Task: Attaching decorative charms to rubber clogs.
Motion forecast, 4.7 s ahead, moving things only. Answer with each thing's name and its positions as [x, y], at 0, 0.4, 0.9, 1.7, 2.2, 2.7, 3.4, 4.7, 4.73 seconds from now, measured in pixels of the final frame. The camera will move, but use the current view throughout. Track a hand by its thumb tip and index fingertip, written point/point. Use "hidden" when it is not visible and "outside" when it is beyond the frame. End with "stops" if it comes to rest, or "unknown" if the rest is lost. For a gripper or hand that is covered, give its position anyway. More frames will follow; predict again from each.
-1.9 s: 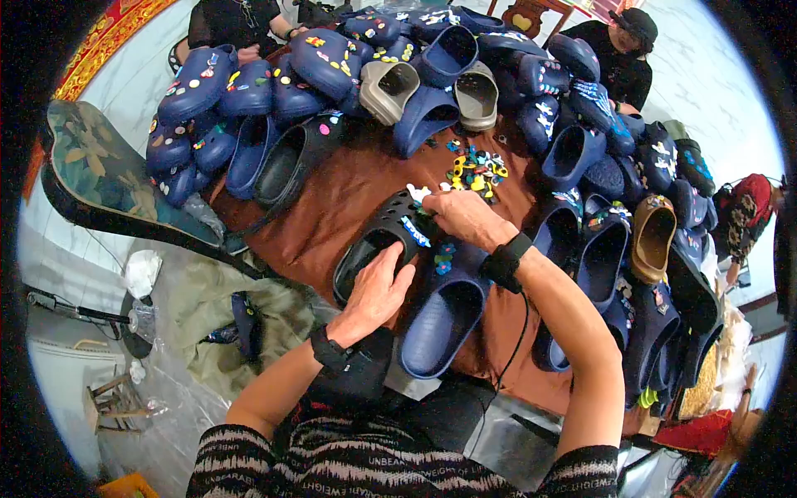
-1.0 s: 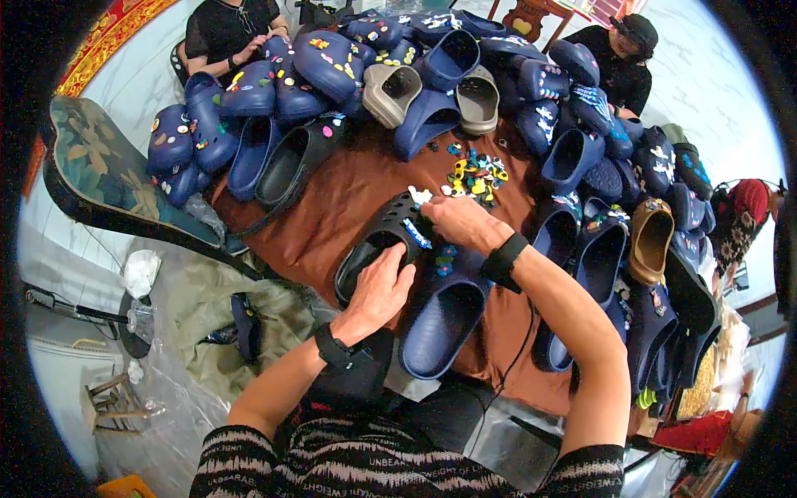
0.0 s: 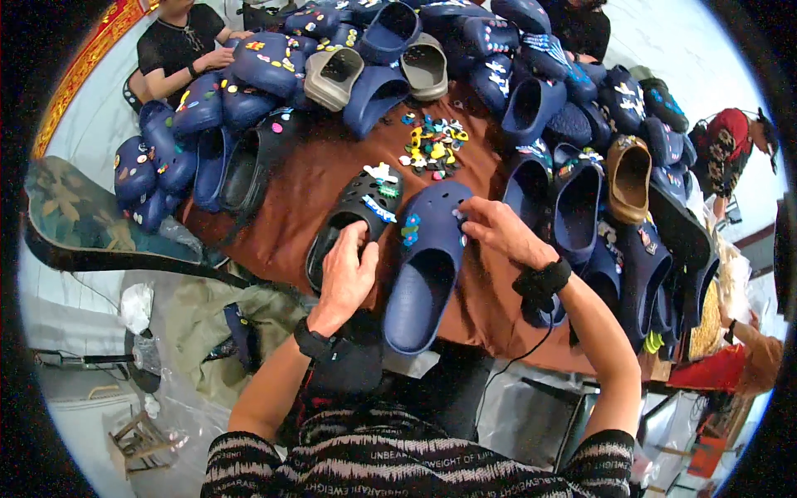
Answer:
black clog with charms: [352, 227] [358, 227] [372, 217] [366, 228] [366, 228] [362, 218] [358, 224] [355, 231] [358, 230]
navy blue clog: [426, 265] [429, 262] [430, 260] [438, 262] [442, 260] [442, 262] [440, 266] stops
left hand: [372, 244]/[364, 225] [364, 243]/[367, 226] [366, 242]/[372, 231] [408, 276]/[413, 236] [389, 262]/[401, 241] [359, 238]/[359, 230] [364, 237]/[364, 228] [323, 232]/[330, 226] [330, 233]/[336, 226]
right hand: [464, 228]/[461, 215] [458, 240]/[460, 230] [457, 250]/[460, 234] [444, 235]/[452, 230] [437, 220]/[447, 214] [436, 215]/[445, 204] [445, 190]/[451, 190] [363, 189]/[365, 183] [366, 186]/[369, 179]

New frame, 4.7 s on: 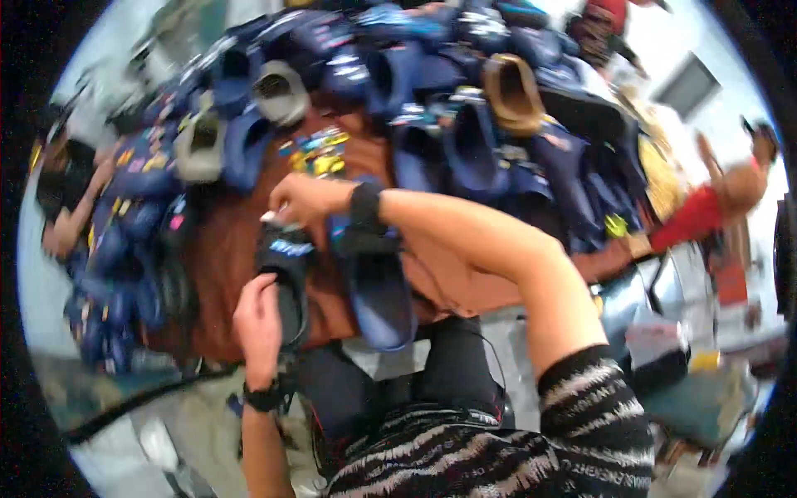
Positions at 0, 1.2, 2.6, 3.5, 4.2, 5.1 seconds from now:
yellow charm: hidden hidden [285, 194] [284, 264] [274, 260] [260, 256]
left hand: [262, 293]/[264, 283] [287, 287]/[288, 282] [271, 288]/[262, 272] [274, 290]/[269, 282] [265, 289]/[258, 281] [258, 284]/[253, 271]
right hand: [271, 233]/[271, 226] [276, 228]/[274, 213] [283, 183]/[290, 182] [286, 262]/[289, 236] [281, 259]/[290, 233] [273, 243]/[267, 247]

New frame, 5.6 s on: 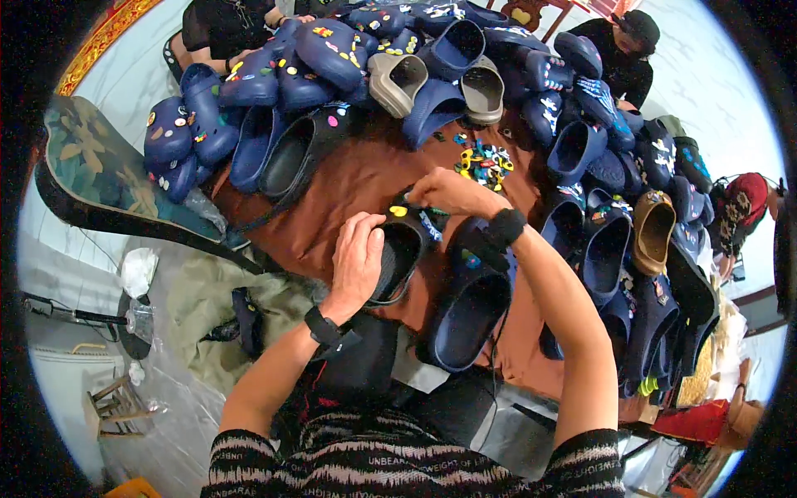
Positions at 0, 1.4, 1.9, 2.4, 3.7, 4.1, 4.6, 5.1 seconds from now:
navy blue clog: [471, 294] [471, 294] [471, 294] [491, 279] [498, 291] stops
left hand: [378, 230]/[380, 217] [375, 234]/[378, 220] [377, 234]/[378, 220] [377, 236]/[377, 219] [487, 302]/[486, 265] [490, 301]/[488, 265] [490, 300]/[488, 264] [410, 181]/[402, 178]
right hand: [423, 206]/[410, 202] [506, 190]/[504, 190] [502, 226]/[495, 219] [492, 246]/[467, 245] [494, 244]/[484, 238] [497, 247]/[484, 238] [498, 247]/[491, 239] [467, 191]/[462, 182]

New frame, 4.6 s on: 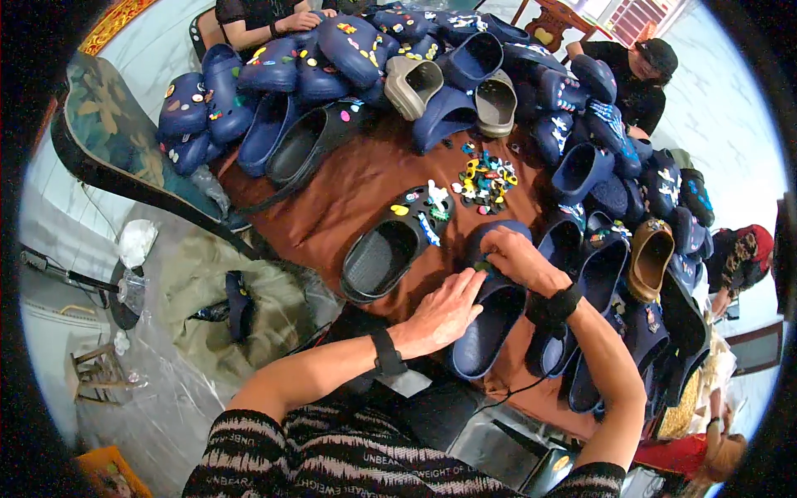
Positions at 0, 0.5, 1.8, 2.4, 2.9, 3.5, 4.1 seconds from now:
left hand: [480, 309]/[482, 273] [414, 183]/[407, 180] [406, 200]/[410, 197] [396, 210]/[403, 208] [398, 250]/[405, 230] stops
right hand: [493, 258]/[488, 250] [469, 200]/[465, 190] [432, 182]/[440, 184] [429, 179]/[431, 180] [439, 184]/[444, 183] [489, 258]/[487, 253] [480, 273]/[494, 268]

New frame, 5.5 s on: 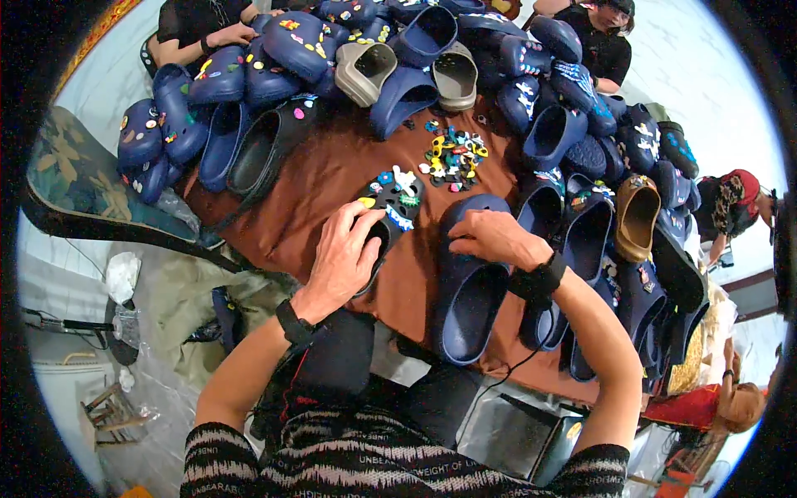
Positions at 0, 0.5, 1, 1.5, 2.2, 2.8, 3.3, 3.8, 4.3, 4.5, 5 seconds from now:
black clog with charms: [377, 232] [378, 232] [376, 233] [377, 232] [379, 234] [377, 237] [375, 239] [374, 237] [365, 212] [391, 204] [548, 195]
yellow charm: [366, 202] [366, 202] [366, 202] [366, 202] [366, 202] [366, 202] [366, 202] [366, 202] [347, 190] [373, 174] [542, 149]
blue flower charm: [385, 178] [385, 178] [385, 178] [385, 178] [385, 178] [385, 178] [385, 178] [385, 178] [356, 147] [367, 135] hidden
green flower charm: hidden hidden hidden [468, 225] hidden hidden hidden [374, 188] [349, 165] [367, 151] hidden
left hand: [374, 242]/[378, 213] [372, 241]/[378, 213] [373, 241]/[379, 212] [394, 256]/[404, 236] [393, 247]/[397, 217] [392, 245]/[396, 218] [366, 232]/[372, 210] [346, 237]/[340, 209] [337, 235]/[327, 209] [357, 239]/[351, 210] [387, 276]/[391, 267]
right hand: [461, 249]/[455, 238] [460, 261]/[462, 250] [453, 238]/[460, 235] [463, 204]/[471, 211] [402, 193]/[395, 189] [394, 194]/[392, 187] [423, 204]/[405, 196] [441, 236]/[445, 232] [373, 257]/[403, 236] [418, 228]/[428, 221] [580, 208]/[580, 203]

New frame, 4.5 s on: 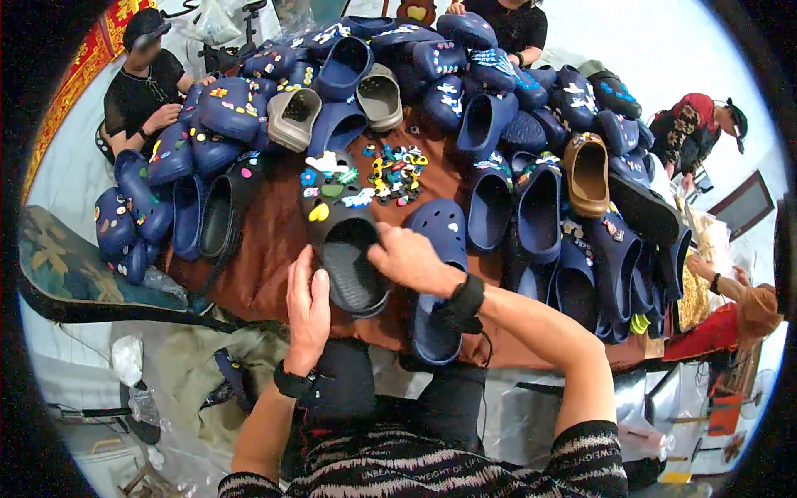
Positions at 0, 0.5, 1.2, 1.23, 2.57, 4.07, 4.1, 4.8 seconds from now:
black clog with charms: [345, 233] [488, 182] [510, 144] stops
gray clog: [294, 118] [294, 118] [294, 118] [294, 118] [290, 123] [268, 148] [264, 163] [298, 245]
gray clog with green charm: [380, 97] [380, 97] [380, 97] [380, 97] [380, 97] [353, 199] [352, 217] [359, 265]
yellow charm: [319, 212] [468, 141] hidden hidden hidden hidden hidden hidden
left hand: [320, 272]/[310, 248] [360, 299]/[362, 290] [365, 303]/[366, 293] [366, 303]/[367, 293] [270, 161]/[274, 136] [247, 238]/[227, 219] [242, 259]/[222, 241] [274, 322]/[272, 306]
right hand: [373, 249]/[383, 240] [520, 184]/[522, 179] [526, 145]/[542, 144] [524, 146]/[539, 144] [457, 285]/[471, 244] [389, 182]/[391, 153] [389, 202]/[389, 166] [372, 243]/[389, 235]

